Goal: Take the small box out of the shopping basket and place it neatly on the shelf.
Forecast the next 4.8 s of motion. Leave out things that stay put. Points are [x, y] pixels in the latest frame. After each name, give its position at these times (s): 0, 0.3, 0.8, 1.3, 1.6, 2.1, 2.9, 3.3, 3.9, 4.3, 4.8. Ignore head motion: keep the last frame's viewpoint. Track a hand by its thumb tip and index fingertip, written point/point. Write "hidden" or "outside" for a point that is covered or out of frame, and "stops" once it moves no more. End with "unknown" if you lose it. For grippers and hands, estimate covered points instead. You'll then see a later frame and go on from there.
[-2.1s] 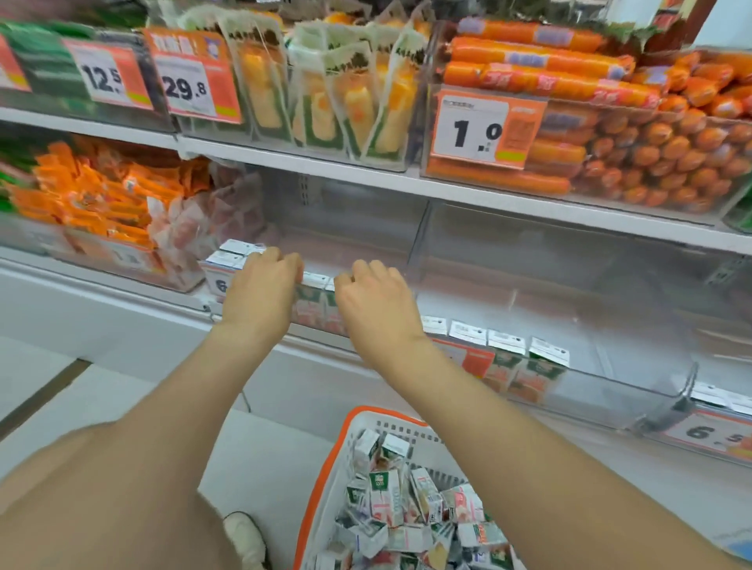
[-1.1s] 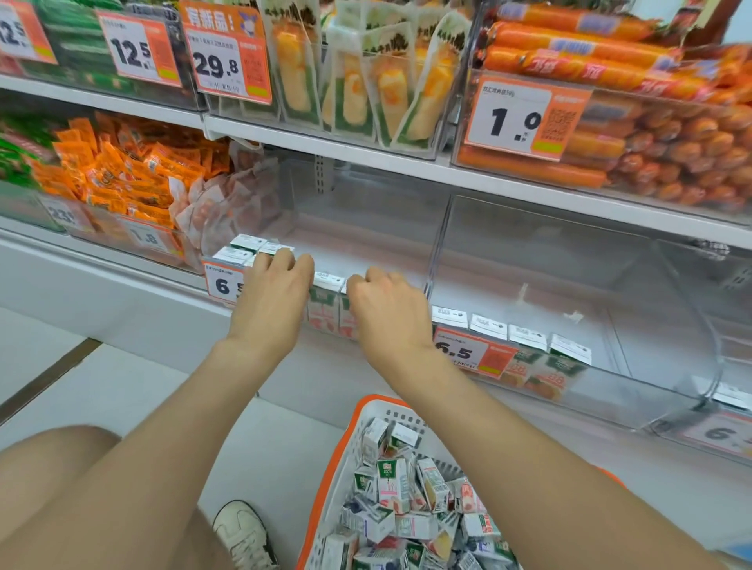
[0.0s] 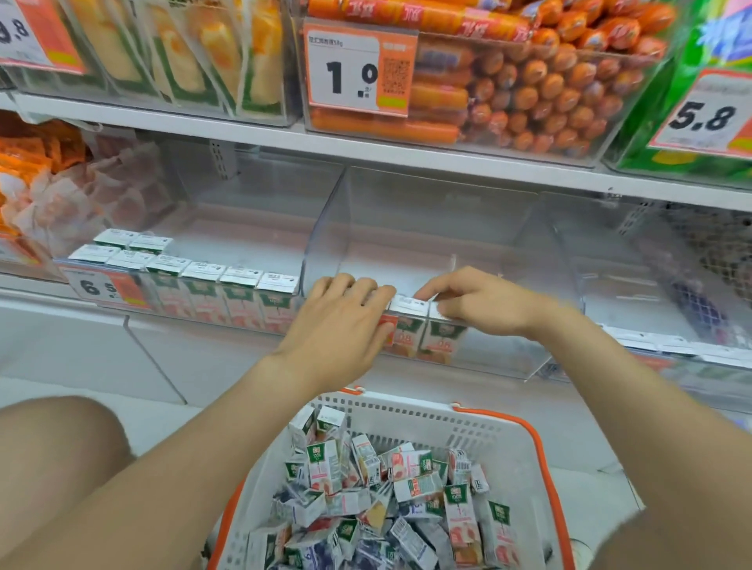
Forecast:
orange juice carton: hidden hidden hidden hidden hidden [383, 478] [489, 308] [515, 288] [503, 309] [495, 323] [486, 339]
purple grape juice carton: hidden hidden hidden hidden [338, 532] [346, 460] [409, 342] [427, 330] [461, 321] [552, 296] [677, 267]
left hand: [390, 322]/[387, 293] [388, 325]/[385, 285] [349, 494]/[362, 497] [308, 538]/[332, 536] [326, 533]/[343, 510] [362, 426]/[367, 417] [409, 308]/[405, 297] [424, 297]/[423, 286] [436, 297]/[433, 293] [515, 278]/[510, 269] [601, 353]/[597, 299]
right hand: [445, 307]/[417, 307] [416, 304]/[414, 296] [454, 497]/[450, 500] [440, 508]/[406, 461] [450, 509]/[420, 472] [394, 460]/[388, 436] [485, 313]/[467, 297] [516, 288]/[520, 260] [497, 297]/[492, 313] [563, 270]/[542, 284] [687, 259]/[684, 237]

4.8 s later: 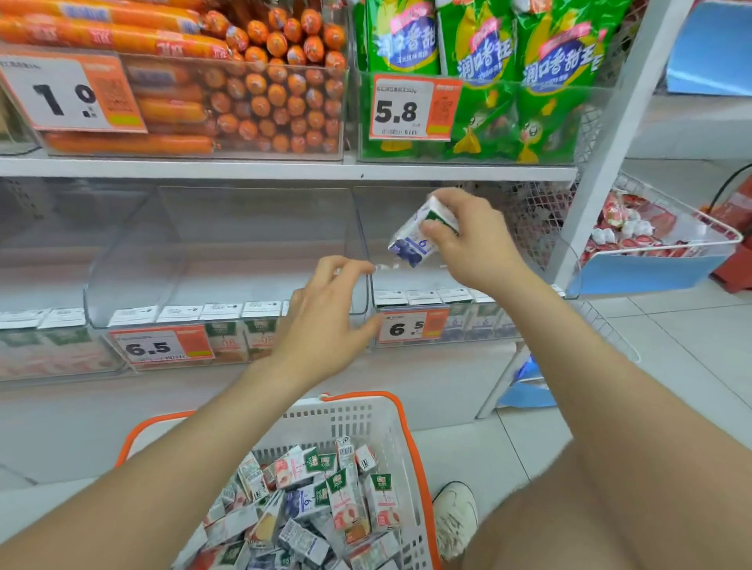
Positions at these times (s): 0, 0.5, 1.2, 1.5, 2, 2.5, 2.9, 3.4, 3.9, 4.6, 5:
purple grape juice carton: [422, 232] [387, 275] [390, 284] stops
purple grape juice carton: hidden hidden hidden hidden hidden [288, 493] [278, 413] [399, 243] [413, 281] stops
pink peach juice carton: hidden hidden hidden hidden hidden [229, 526] [218, 457] [316, 320] [354, 319] [208, 327] outside
left hand: [382, 314]/[373, 269] [379, 323]/[377, 266] [308, 376]/[315, 364] [252, 505]/[272, 506] outside [245, 491]/[244, 482] [230, 416]/[237, 421] [323, 293]/[311, 288] [354, 295]/[350, 282] [182, 301]/[195, 286] outside
right hand: [429, 224]/[430, 207] [386, 273]/[372, 266] [328, 366]/[330, 383] [316, 513]/[317, 527] outside/[303, 555] [292, 503]/[284, 468] [262, 404]/[283, 377] [398, 217]/[403, 203] [423, 282]/[403, 276] [213, 312]/[220, 282] outside

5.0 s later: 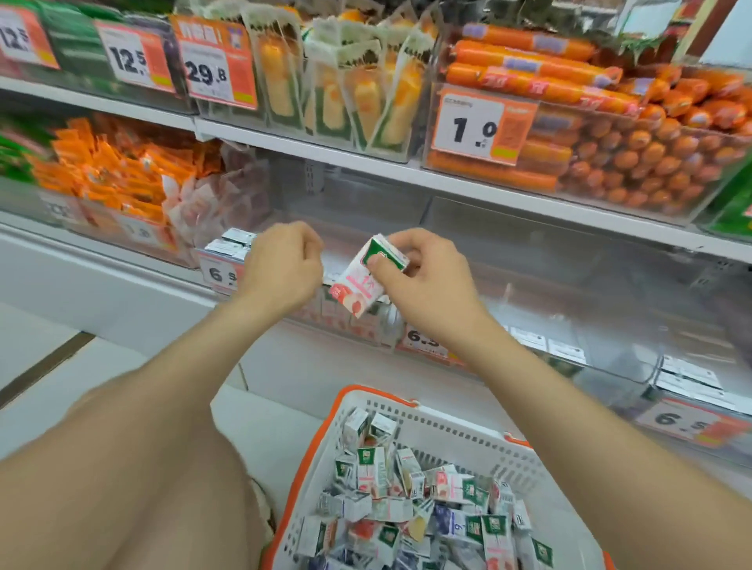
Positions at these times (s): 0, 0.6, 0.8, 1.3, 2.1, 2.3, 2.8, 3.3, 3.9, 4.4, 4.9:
pink peach juice carton: [368, 276] [287, 250] stops
purple grape juice carton: [458, 524] [458, 524] [458, 524] [458, 524] [450, 525] [448, 525] [443, 526] [461, 462] [636, 365] outside [750, 379]
purple grape juice carton: hidden hidden hidden hidden hidden hidden hidden [428, 450] [595, 403] [736, 369] outside
left hand: [309, 248]/[318, 250] [277, 289]/[236, 257] [279, 289]/[240, 255] [327, 382]/[319, 369] [334, 510]/[371, 506] [346, 506]/[375, 499] [358, 490]/[358, 479] [439, 420]/[445, 412] [597, 368]/[600, 361] [735, 341]/[739, 329] outside
right hand: [377, 258]/[378, 252] [278, 254]/[291, 245] [295, 255]/[306, 265] [330, 305]/[324, 312] [446, 530]/[434, 522] [455, 537]/[434, 506] [463, 547]/[451, 505] [461, 488]/[453, 438] [653, 358]/[648, 330] outside outside/[720, 339]

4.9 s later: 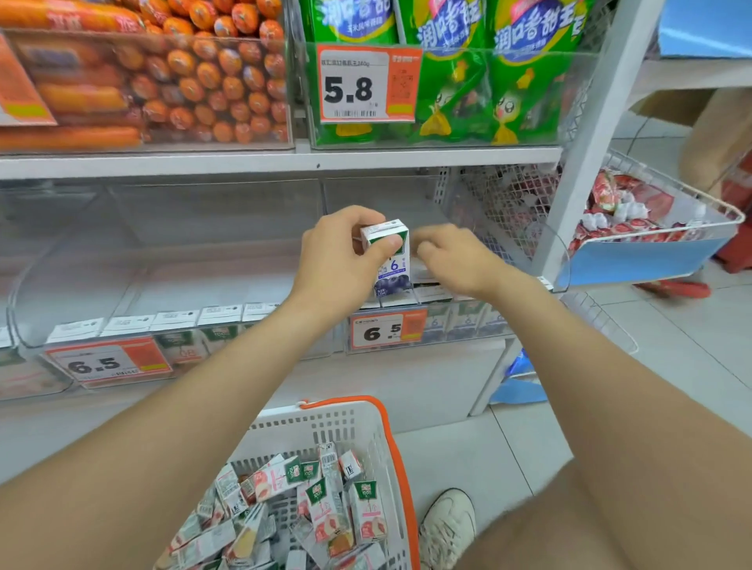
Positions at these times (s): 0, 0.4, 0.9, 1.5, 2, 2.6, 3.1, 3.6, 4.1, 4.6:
purple grape juice carton: [389, 259] [452, 235] [456, 278] stops
pink peach juice carton: hidden hidden hidden hidden hidden hidden [280, 513] [240, 423] [53, 358] outside
pink peach juice carton: hidden hidden hidden hidden hidden hidden [250, 567] [209, 472] [4, 383] outside
left hand: [394, 236]/[387, 225] [414, 255]/[414, 240] [427, 305]/[427, 296] [354, 354]/[353, 351] outside outside [237, 552]/[251, 539] [186, 451]/[207, 425] outside/[3, 346] outside
right hand: [421, 248]/[398, 243] [451, 240]/[460, 207] [465, 276]/[441, 268] [384, 335]/[376, 350] outside outside [266, 521]/[277, 494] [219, 428]/[245, 418] [33, 375]/[56, 339] outside

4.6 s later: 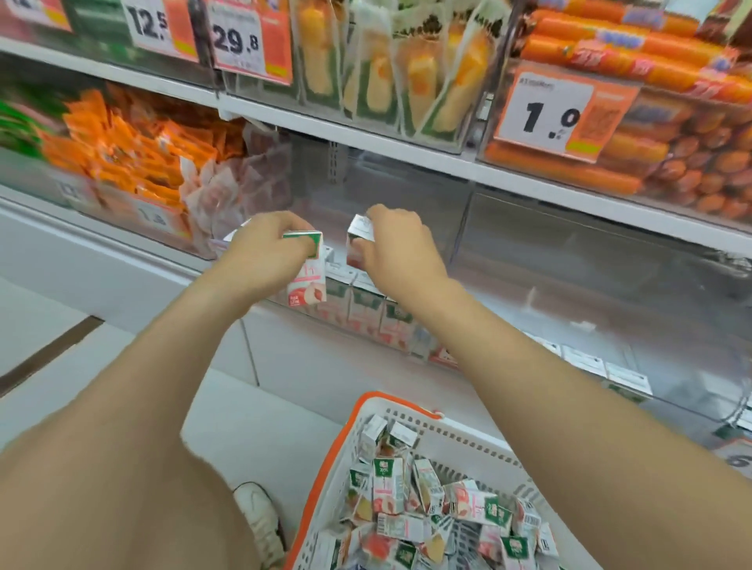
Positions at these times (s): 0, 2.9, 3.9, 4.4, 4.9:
pink peach juice carton: [361, 239] [344, 259] [344, 259] [344, 259] hidden
pink peach juice carton: [305, 269] [376, 271] stops
orange juice carton: hidden [361, 542] [658, 396] [704, 400] [689, 412]
purple grape juice carton: hidden outside [728, 392] outside outside
left hand: [311, 242]/[321, 241] [347, 553]/[359, 525] [627, 364]/[644, 339] [674, 383]/[693, 365] outside
right hand: [359, 242]/[375, 234] outside outside/[735, 331] outside outside

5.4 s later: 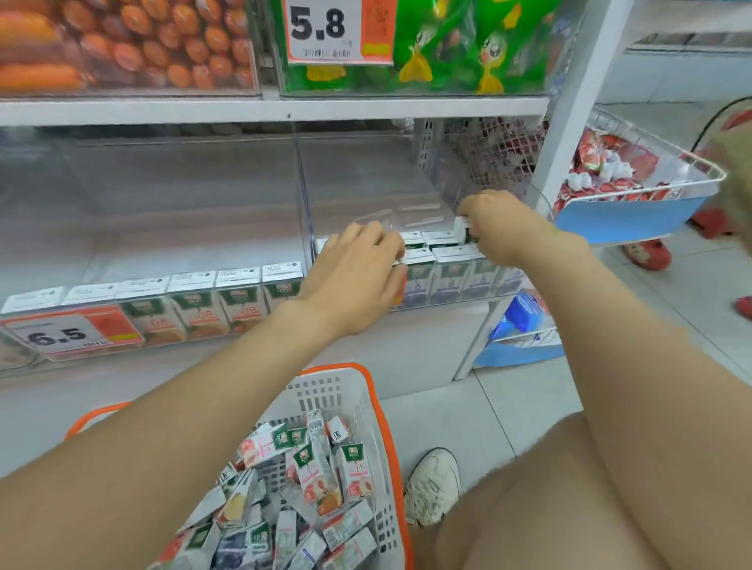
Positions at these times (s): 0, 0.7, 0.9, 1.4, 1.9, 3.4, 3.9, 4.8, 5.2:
pink peach juice carton: hidden hidden hidden hidden [221, 565] [378, 236] [418, 230] [151, 293] outside
purple grape juice carton: hidden outside outside outside outside [464, 189] [498, 231] [446, 234] hidden
left hand: [401, 263]/[396, 255] [278, 421]/[286, 416] [250, 529]/[264, 515] outside [212, 560]/[225, 518] [376, 218]/[369, 201] [416, 218]/[410, 196] [122, 260]/[155, 251] outside
right hand: [494, 232]/[475, 223] [313, 430]/[316, 439] [309, 509]/[312, 520] [306, 539]/[287, 543] [305, 555]/[299, 551] [470, 174]/[487, 154] [525, 230]/[497, 226] [156, 250]/[158, 256] outside

